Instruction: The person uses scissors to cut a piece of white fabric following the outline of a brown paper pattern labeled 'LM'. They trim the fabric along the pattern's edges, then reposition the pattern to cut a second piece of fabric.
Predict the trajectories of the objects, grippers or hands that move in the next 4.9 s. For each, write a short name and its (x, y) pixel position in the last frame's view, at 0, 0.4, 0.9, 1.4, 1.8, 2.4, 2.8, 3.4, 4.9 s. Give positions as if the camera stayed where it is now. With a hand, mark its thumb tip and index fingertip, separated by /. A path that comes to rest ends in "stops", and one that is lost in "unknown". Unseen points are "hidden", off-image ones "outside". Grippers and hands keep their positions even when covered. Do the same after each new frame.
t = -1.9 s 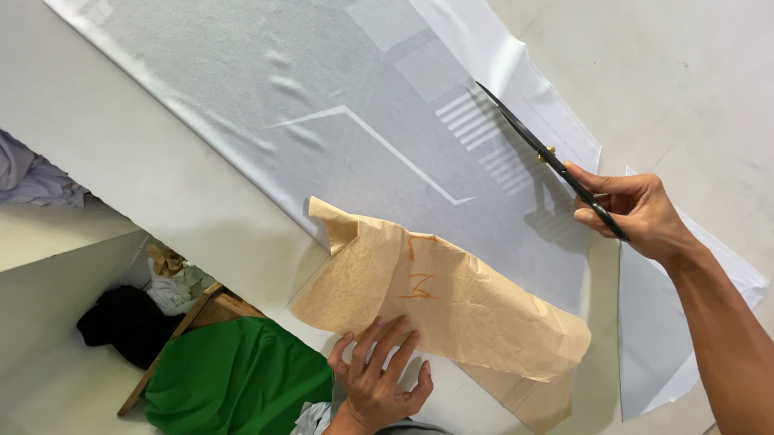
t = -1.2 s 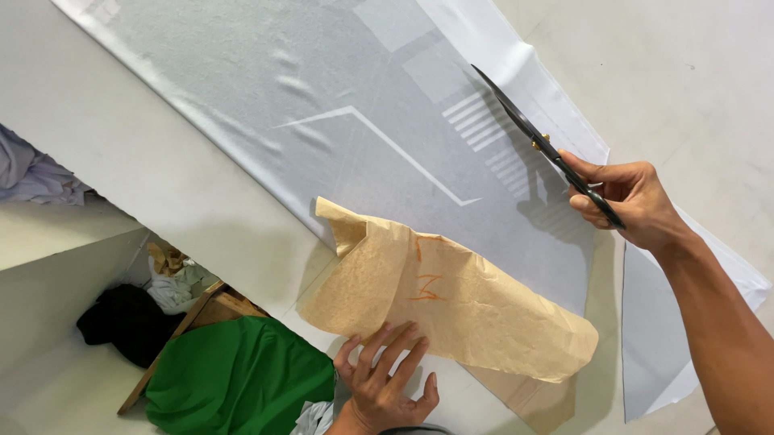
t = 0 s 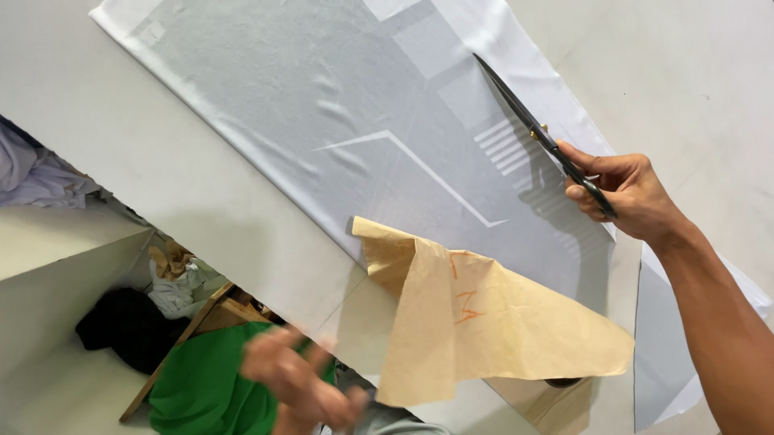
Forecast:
black tailor scissors: (543, 138) (532, 119) (520, 98) (506, 74) (494, 63) (485, 43) (468, 16) outside outside
left hand: (355, 390)/(324, 339) (219, 228)/(172, 189) (224, 218)/(183, 187) (227, 215)/(188, 185) (226, 211)/(192, 185) (223, 200)/(198, 178) (226, 196)/(202, 176) (228, 194)/(205, 176) (229, 192)/(212, 177)
right hand: (569, 191)/(556, 144) (561, 173)/(545, 129) (550, 155)/(536, 111) (536, 132)/(523, 97) (525, 123)/(519, 80) (509, 92)/(498, 54) (498, 75)/(485, 29) (480, 45)/(468, 3) outside

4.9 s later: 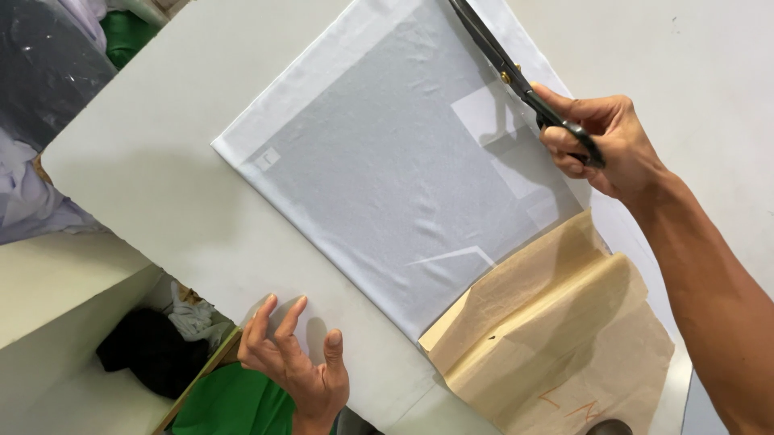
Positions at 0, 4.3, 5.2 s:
black tailor scissors: (518, 82) (263, 284) (157, 248)
right hand: (544, 135)/(530, 90) (171, 313)/(258, 304) (74, 290)/(164, 267)

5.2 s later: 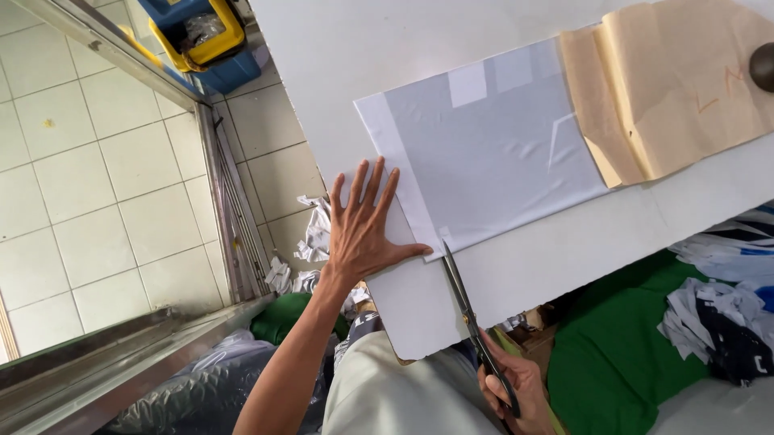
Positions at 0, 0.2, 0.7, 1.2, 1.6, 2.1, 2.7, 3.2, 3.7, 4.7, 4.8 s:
black tailor scissors: (472, 324) (470, 316) (468, 313) (460, 294) (456, 282) (450, 266) (444, 241) (434, 225) (427, 209) (412, 175) (412, 171)
right hand: (487, 372)/(483, 330) (484, 364)/(477, 321) (479, 368)/(479, 324) (472, 347)/(471, 304) (473, 328)/(464, 289) (470, 310)/(459, 276) (462, 283)/(453, 251) (450, 264)/(443, 237) (444, 248)/(439, 222) (424, 212)/(424, 188) (425, 207)/(423, 186)

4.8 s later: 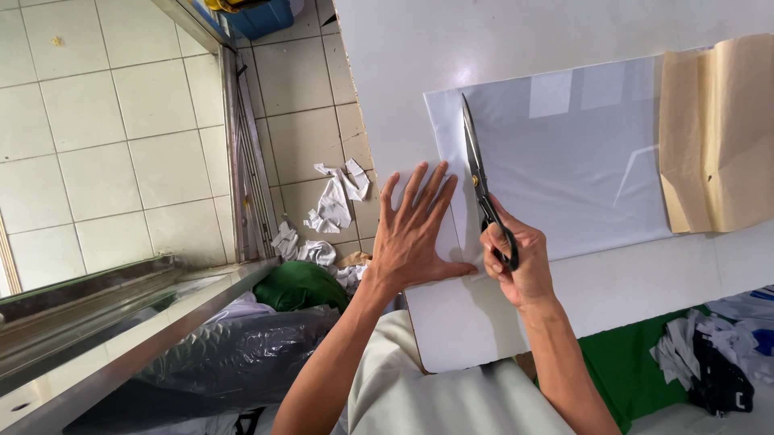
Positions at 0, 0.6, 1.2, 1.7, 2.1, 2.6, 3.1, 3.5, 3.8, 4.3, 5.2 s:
black tailor scissors: (479, 182) (476, 169) (615, 266) outside outside outside outside outside outside outside outside
narrow white fabric strip: (455, 167) (455, 167) (366, 214) hidden hidden hidden hidden hidden hidden hidden hidden
left hand: (481, 274)/(455, 179) (480, 274)/(456, 179) (347, 245)/(348, 245) (528, 261)/(536, 254) (753, 335)/(770, 329) outside (602, 145)/(606, 139) outside outside outside outside
right hand: (489, 225)/(486, 199) (478, 213)/(482, 182) (589, 324)/(612, 272) outside outside outside outside outside outside outside outside

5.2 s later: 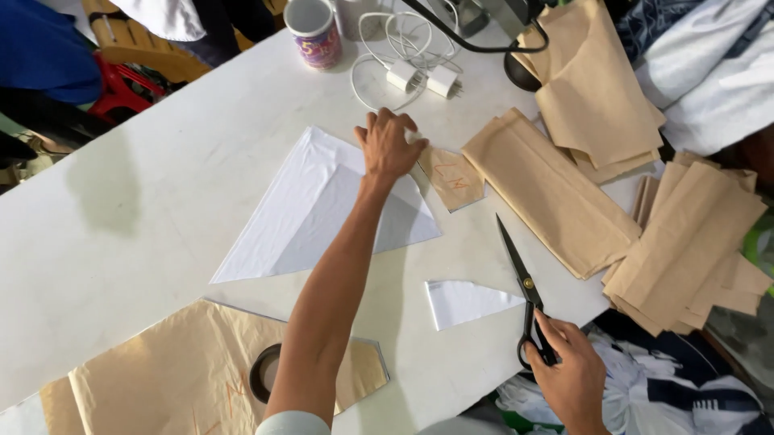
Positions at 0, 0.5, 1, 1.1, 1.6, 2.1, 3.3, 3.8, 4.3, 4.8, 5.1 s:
small brown paper pattern: (453, 178) (455, 180) (457, 179) (458, 177) (461, 208) (464, 308) (435, 313) (389, 313) (389, 311) (387, 311) (381, 307)
left hand: (424, 143)/(415, 136) (437, 213)/(447, 202) (445, 195)/(446, 201) (441, 189)/(444, 194) (445, 241)/(453, 231) (430, 315)/(414, 279) (383, 326)/(391, 316) (341, 329)/(344, 319) (338, 328)/(343, 316) (336, 327)/(341, 316) (333, 325)/(335, 312)
right hand: (530, 348)/(538, 312) (527, 330)/(539, 305) (521, 326)/(527, 300) (520, 325)/(526, 301) (509, 267)/(464, 255) (469, 307)/(462, 307) (456, 311)/(452, 302) (414, 307)/(414, 313) (418, 306)/(427, 316) (417, 305)/(421, 313) (411, 301)/(417, 308)

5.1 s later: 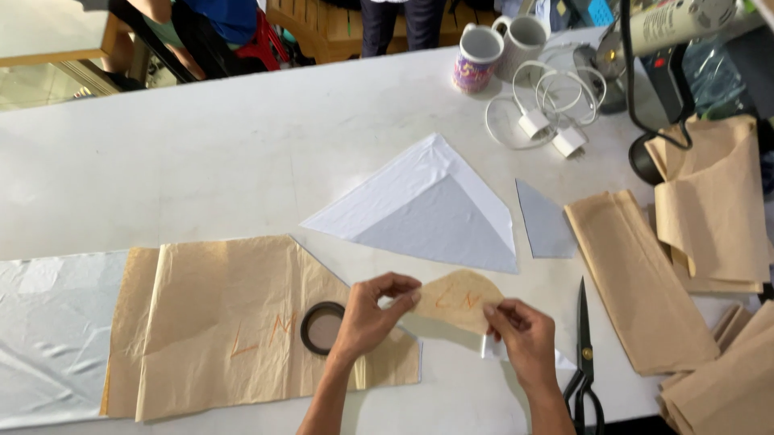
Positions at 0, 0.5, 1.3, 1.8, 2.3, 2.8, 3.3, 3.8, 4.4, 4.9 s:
small brown paper pattern: (457, 301) (436, 241) (434, 237) (433, 237) (431, 237) (431, 236) (431, 235) (449, 236) (453, 235) (425, 228)
left hand: (417, 294)/(420, 286) (397, 242)/(396, 233) (401, 236)/(400, 235) (401, 236)/(400, 235) (398, 239)/(397, 238) (386, 228)/(385, 221) (401, 240)/(401, 229) (442, 244)/(450, 234) (442, 249)/(450, 227) (444, 252)/(455, 234)
right hand: (484, 308)/(485, 317) (463, 246)/(469, 247) (470, 235)/(477, 229) (449, 247)/(450, 241) (449, 247)/(448, 242) (450, 250)/(450, 241) (449, 251)/(450, 239) (453, 251)/(450, 240) (458, 257)/(456, 241) (457, 256)/(454, 243)

